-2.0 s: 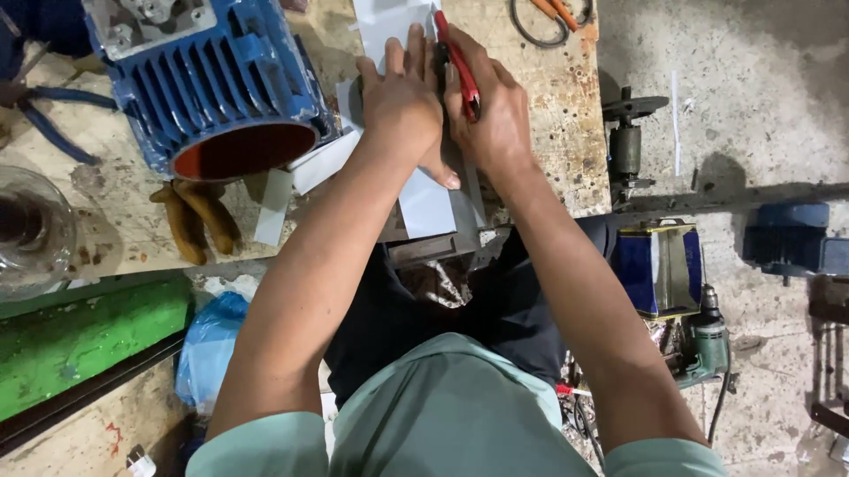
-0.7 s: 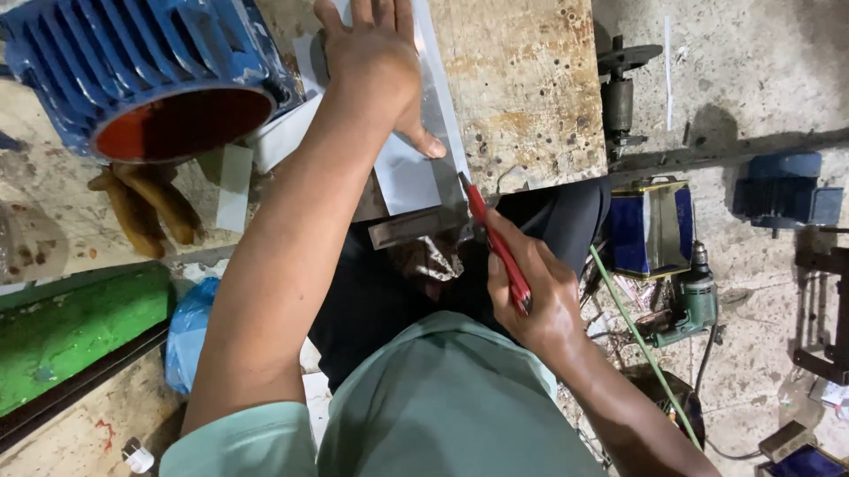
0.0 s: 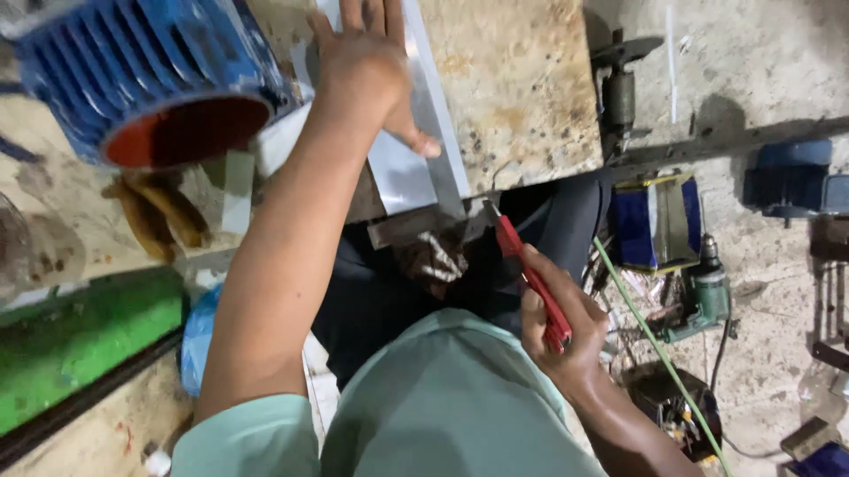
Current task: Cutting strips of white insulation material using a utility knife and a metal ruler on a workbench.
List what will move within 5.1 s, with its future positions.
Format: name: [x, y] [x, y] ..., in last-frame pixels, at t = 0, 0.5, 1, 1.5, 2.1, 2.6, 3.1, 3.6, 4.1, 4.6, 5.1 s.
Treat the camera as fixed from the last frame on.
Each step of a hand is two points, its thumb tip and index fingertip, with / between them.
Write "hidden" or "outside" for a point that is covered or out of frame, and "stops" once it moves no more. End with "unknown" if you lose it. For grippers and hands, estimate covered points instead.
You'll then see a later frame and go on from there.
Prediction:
red utility knife: [531, 276] [438, 35] [418, 3] [466, 155] [555, 292] [480, 249] [552, 218] [476, 220] [466, 229] [469, 229] [463, 237]
metal try square ruler: [428, 122] [426, 127] [425, 131] [422, 118] [419, 124] [428, 116] [463, 93] [429, 91] [423, 100] [425, 98] [418, 101]
long white insulation sheet: [398, 172] [398, 172] [398, 172] [398, 172] [398, 172] [403, 159] [413, 121] [419, 167] [417, 194] [411, 194] [409, 193]
left hand: [427, 153]/outside [424, 164]/[387, 1] [419, 165]/[391, 6] [385, 119]/[390, 0] [426, 158]/[393, 1] [441, 136]/[393, 7] [446, 218]/[427, 148] [408, 171]/[406, 116] [425, 139]/[418, 81] [430, 139]/[415, 68] [431, 153]/[404, 71]
right hand: [532, 289]/[527, 256] [435, 45]/outside [407, 1]/outside [464, 162]/[455, 123] [541, 284]/[518, 276] [486, 221]/[456, 204] [512, 196]/[513, 169] [454, 221]/[446, 189] [449, 231]/[434, 198] stops

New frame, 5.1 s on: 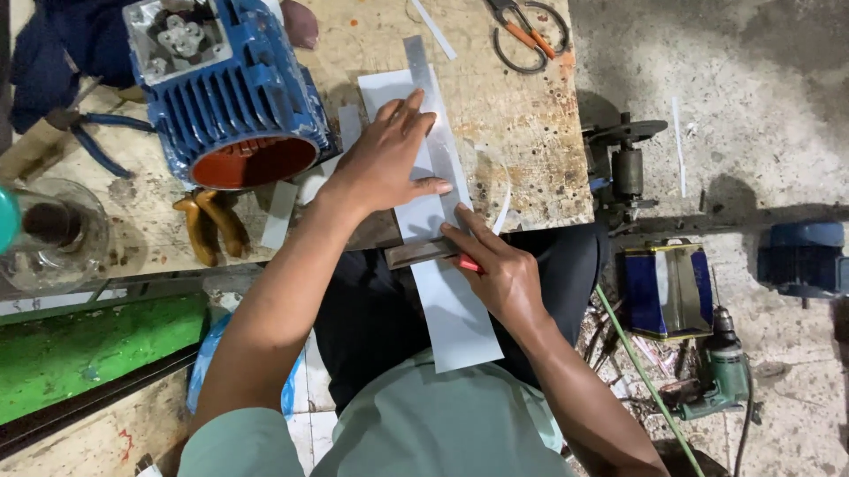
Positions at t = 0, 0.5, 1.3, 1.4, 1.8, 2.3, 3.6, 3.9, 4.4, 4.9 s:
red utility knife: [468, 264] [461, 271] [451, 281] [448, 284] [615, 356] [488, 252] [481, 265] stops
narrow curled white insulation strip: [505, 201] [505, 201] [505, 201] [505, 201] [505, 201] [417, 218] hidden hidden hidden hidden
left hand: [446, 189]/[431, 122] [435, 185]/[424, 88] [437, 181]/[430, 88] [436, 181]/[430, 88] [439, 184]/[429, 87] [440, 179]/[431, 87] [438, 181]/[423, 83] stops
right hand: [460, 257]/[444, 231] [460, 253]/[440, 233] [455, 267]/[443, 233] [448, 273]/[444, 232] [558, 330]/[533, 320] [461, 248]/[468, 237] [460, 257]/[463, 225] stops

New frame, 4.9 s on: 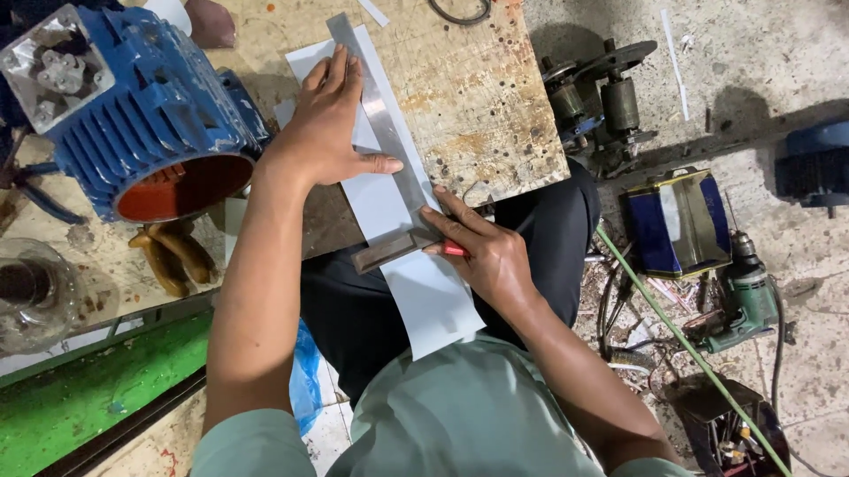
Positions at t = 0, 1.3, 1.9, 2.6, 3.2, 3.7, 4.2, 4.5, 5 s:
red utility knife: [454, 248] [452, 258] [451, 256] [457, 256] [598, 212] [517, 125] [445, 142] [443, 135] [379, 71]
right hand: [429, 245]/[426, 209] [426, 251]/[423, 217] [425, 250]/[424, 218] [435, 255]/[430, 217] [626, 198]/[574, 170] [561, 129]/[517, 98] [432, 180]/[435, 137] [447, 169]/[447, 127] [406, 110]/[394, 55]

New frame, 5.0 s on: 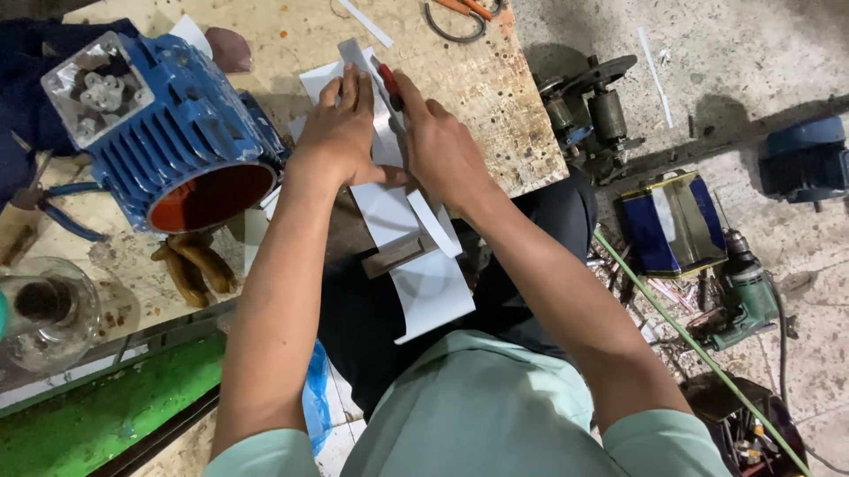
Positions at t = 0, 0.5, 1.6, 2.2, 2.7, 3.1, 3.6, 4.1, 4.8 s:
red utility knife: [390, 86] [374, 68] [395, 116] [436, 201] [381, 81] [369, 59] [432, 187] [414, 213] [678, 246]
metal try square ruler: [387, 139] [382, 148] [384, 144] [395, 144] [380, 148] [378, 145] [393, 147] [405, 145] [427, 128]
long white insulation sheet: [387, 212] [389, 214] [390, 217] [396, 213] [389, 216] [391, 214] [391, 215] [388, 224] [398, 197]
narrow curled white insulation strip: [435, 225] [435, 225] [435, 225] [435, 225] [435, 225] [435, 225] [435, 225] [438, 117] [720, 222]
left hand: [401, 180]/[368, 77] [373, 170]/[368, 76] [365, 160]/[369, 77] [409, 179]/[370, 76] [395, 174]/[367, 77] [392, 166]/[369, 76] [403, 174]/[368, 84] [410, 177]/[373, 79] [424, 163]/[369, 70]
right hand: [416, 121]/[404, 72] [399, 131]/[384, 67] [392, 175]/[402, 110] [479, 264]/[448, 203] [399, 109]/[387, 65] [397, 109]/[379, 56] [476, 239]/[441, 176] [427, 233]/[427, 202] [640, 251]/[664, 242]

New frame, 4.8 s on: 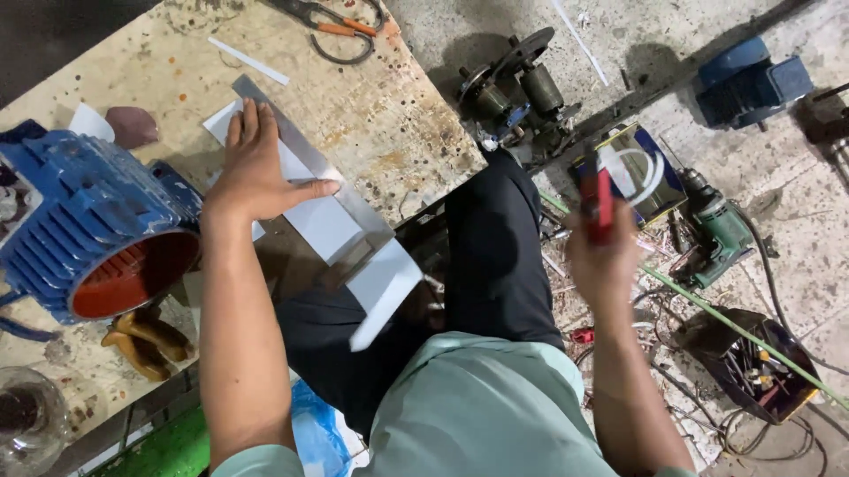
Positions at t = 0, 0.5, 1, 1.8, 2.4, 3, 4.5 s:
red utility knife: [601, 205] [447, 233] [442, 243] [443, 247] [648, 288] [598, 256] [569, 268]
metal try square ruler: [313, 159] [326, 153] [312, 144] [306, 141] [238, 63] [257, 77] [257, 77]
long white insulation sheet: [326, 225] [337, 216] [298, 174] [358, 221] [512, 235] [534, 184] [438, 128]
narrow curled white insulation strip: [639, 172] [597, 164] stops
left hand: [340, 188]/[265, 113] [347, 169]/[321, 128] [369, 202]/[370, 173] [362, 211]/[371, 179] [314, 102]/[310, 65] [555, 157]/[576, 151] [372, 5]/[340, 2]
right hand: [568, 220]/[587, 205] [416, 288]/[438, 221] [412, 271]/[418, 250] [434, 265]/[434, 247] [595, 310]/[597, 289] [567, 267]/[571, 262] [550, 284]/[538, 261]

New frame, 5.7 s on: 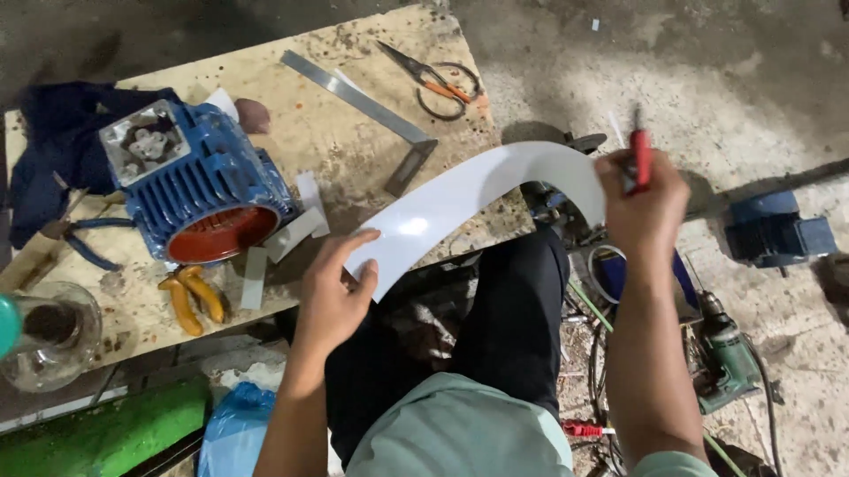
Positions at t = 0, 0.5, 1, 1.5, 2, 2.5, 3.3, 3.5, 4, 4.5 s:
red utility knife: [639, 155] [553, 145] [527, 158] [503, 134] [453, 109] [439, 83] [417, 130] [395, 129] [399, 105] [465, 58]
metal try square ruler: [369, 106] [369, 106] [369, 106] [369, 106] [369, 106] [369, 106] [369, 106] [357, 102] [374, 94] [463, 73]
long white insulation sheet: [478, 179] [449, 201] [454, 217] [446, 212] [455, 174] [458, 169] [440, 182] [431, 196] [439, 177] [434, 180]
orange-handled scissors: [434, 81] [434, 81] [434, 81] [434, 81] [434, 81] [427, 73] [465, 102] stops
left hand: [373, 260]/[379, 232] [383, 258]/[390, 226] [365, 275]/[375, 244] [384, 283]/[398, 252] [488, 252]/[461, 210] [485, 251]/[461, 205] [470, 262]/[442, 213] [450, 275]/[421, 228] [441, 272]/[414, 217] [439, 272]/[412, 213]
right hand: [604, 165]/[615, 162] [537, 179]/[565, 131] [526, 162]/[528, 142] [482, 169]/[508, 119] [467, 131]/[469, 113] [457, 94]/[462, 89] [437, 149]/[437, 129] [411, 149]/[417, 128] [411, 123]/[414, 120] [474, 79]/[484, 81]

